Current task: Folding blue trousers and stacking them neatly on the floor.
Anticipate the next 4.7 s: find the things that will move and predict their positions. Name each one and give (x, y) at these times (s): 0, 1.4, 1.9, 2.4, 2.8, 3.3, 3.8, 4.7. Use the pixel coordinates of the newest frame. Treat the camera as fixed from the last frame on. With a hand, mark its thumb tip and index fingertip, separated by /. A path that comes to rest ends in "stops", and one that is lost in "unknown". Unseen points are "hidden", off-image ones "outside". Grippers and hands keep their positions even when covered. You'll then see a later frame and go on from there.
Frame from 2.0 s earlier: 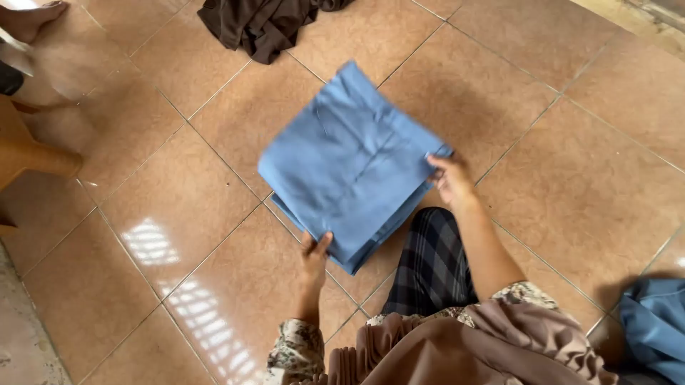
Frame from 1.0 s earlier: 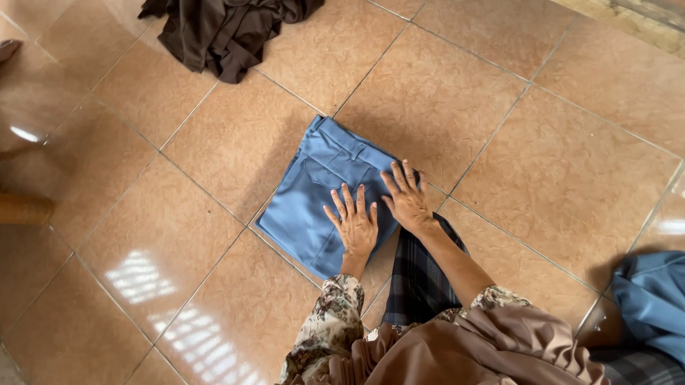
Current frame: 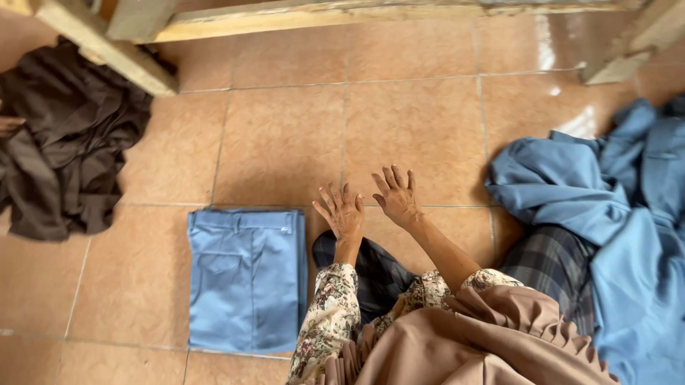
blue trousers: hidden outside outside outside outside (682, 312) outside (574, 176)
left hand: (358, 195)/(345, 185) (644, 248)/(639, 232) (635, 258)/(684, 254) (601, 350)/(624, 342) (675, 261)/(677, 226) (670, 248)/outside outside (410, 149)/(412, 154)
right hand: (374, 196)/(374, 174) outside (657, 335)/(656, 325) outside (671, 276)/(664, 265) (680, 317)/outside outside (511, 203)/(510, 204)

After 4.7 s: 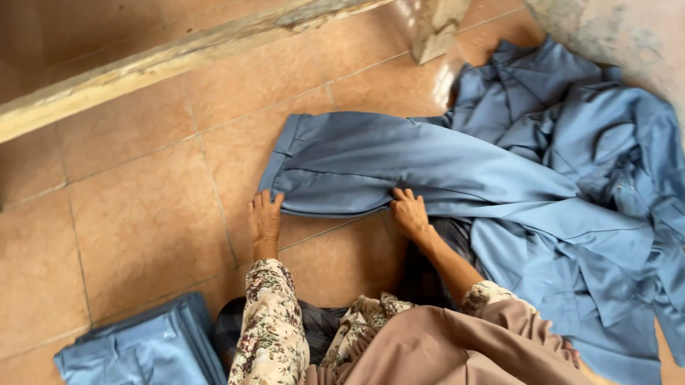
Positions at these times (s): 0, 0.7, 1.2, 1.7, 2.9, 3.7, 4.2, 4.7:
blue trousers: (428, 171) (332, 192) (269, 218) (222, 237) (220, 227) (242, 242) (226, 246) (229, 241)
left hand: (275, 196)/(278, 199) (280, 228)/(288, 243) (220, 279)/(208, 273) (241, 274)/(254, 284) (153, 260)/(169, 251) (334, 267)/(341, 274) (231, 251)/(230, 250) (247, 265)/(244, 271)
right hand: (393, 208)/(394, 209) (302, 248)/(302, 245) (356, 244)/(343, 242) (323, 244)/(326, 239) (361, 204)/(348, 201) (376, 214)/(380, 207) (352, 190)/(344, 175) (366, 232)/(366, 224)

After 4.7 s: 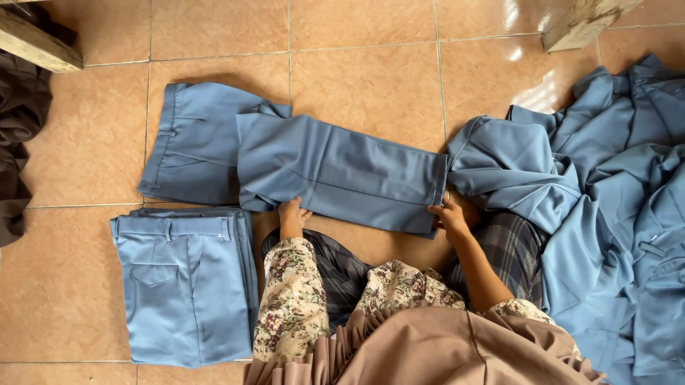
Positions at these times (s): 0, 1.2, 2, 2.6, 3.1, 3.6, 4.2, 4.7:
blue trousers: (294, 163) (298, 168) (331, 183) (313, 173) (313, 173) (390, 181) (378, 180) (378, 186)
left hand: (297, 192)/(290, 196) (301, 205)/(271, 193) (423, 269)/(419, 241) (337, 204)/(333, 194) (312, 209)/(317, 189) (429, 263)/(422, 242) (351, 220)/(350, 209) (333, 215)/(313, 211)
right hand: (429, 207)/(431, 199) (445, 194)/(456, 182) (449, 180)/(468, 149) (430, 217)/(441, 205) (420, 214)/(425, 200) (412, 191)/(429, 155) (392, 248)/(401, 217) (397, 251)/(406, 213)

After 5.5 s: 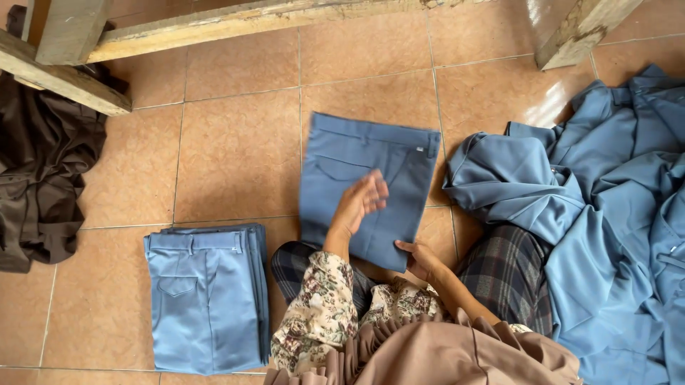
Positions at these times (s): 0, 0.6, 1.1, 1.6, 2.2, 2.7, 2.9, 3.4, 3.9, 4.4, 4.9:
blue trousers: (367, 189) (380, 199) (399, 219) (206, 231) (205, 282) (195, 270) stops
left hand: (372, 181)/(377, 179) (377, 238)/(368, 244) (374, 228)/(363, 221) (171, 312)/(142, 300) (197, 350)/(176, 366) (202, 296)/(166, 294) (209, 288)/(175, 286) (301, 218)/(285, 204) (379, 219)/(375, 199) (481, 256)/(490, 239) (606, 301)/(621, 294)
right hand: (397, 241)/(398, 236) (415, 242)/(414, 241) (448, 194)/(443, 199) (272, 181)/(273, 162) (241, 254)/(247, 223) (207, 277)/(181, 262) (211, 272)/(188, 255) (310, 210)/(307, 185) (397, 213)/(405, 192) (510, 264)/(516, 256) (673, 346)/(678, 337)

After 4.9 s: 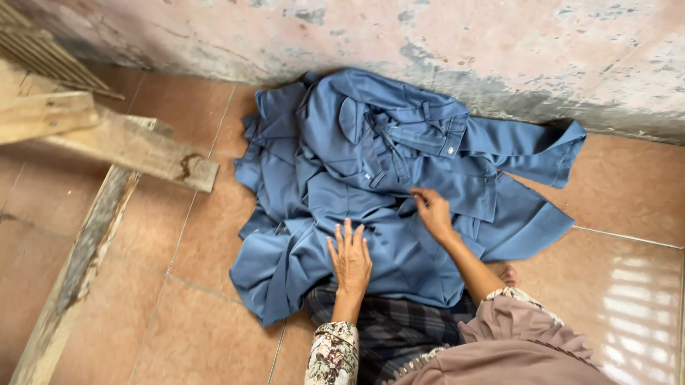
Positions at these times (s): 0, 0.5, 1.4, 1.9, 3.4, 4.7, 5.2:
blue trousers: (391, 128) (401, 126) (383, 136) (348, 208) (325, 237) (307, 237) (273, 228)
left hand: (364, 239)/(361, 226) (387, 197)/(401, 175) (336, 232)/(327, 230) (290, 355)/(309, 351) (277, 348)/(273, 342) (153, 322)/(128, 319) outside
right hand: (416, 197)/(409, 192) (456, 133)/(473, 130) (431, 56)/(436, 15) (286, 294)/(266, 283) (267, 265)/(269, 262) (299, 264)/(302, 268) (298, 241)/(297, 231)

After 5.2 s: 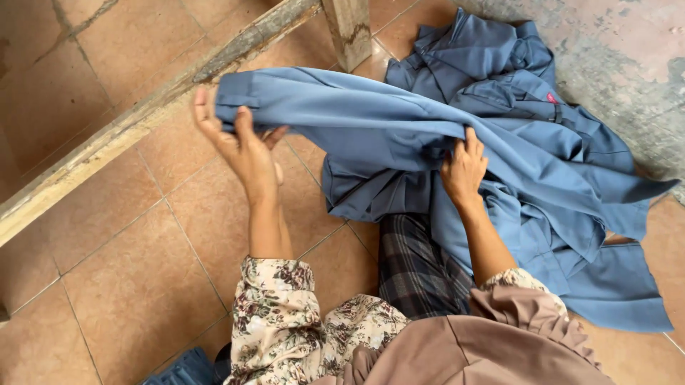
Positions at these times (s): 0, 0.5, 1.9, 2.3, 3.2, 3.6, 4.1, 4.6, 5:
blue trousers: (439, 128) (392, 160) (309, 230) (299, 233) (236, 260) (232, 265) (235, 266) (238, 261) (242, 263)
left hand: (237, 106)/(194, 92) (163, 188)/(128, 190) (121, 361)/(113, 371) (292, 248)/(320, 254) (251, 297)/(241, 283) (269, 291)/(264, 282) (266, 291)/(263, 289) (254, 294)/(250, 294) (269, 298)/(266, 296)
right hand: (446, 157)/(455, 146) (381, 199)/(386, 188) (332, 254)/(333, 253) (306, 254)/(305, 255) (340, 219)/(348, 210) (296, 241)/(294, 233) (323, 226)/(324, 221) (343, 226)/(341, 216) (348, 228)/(356, 215)

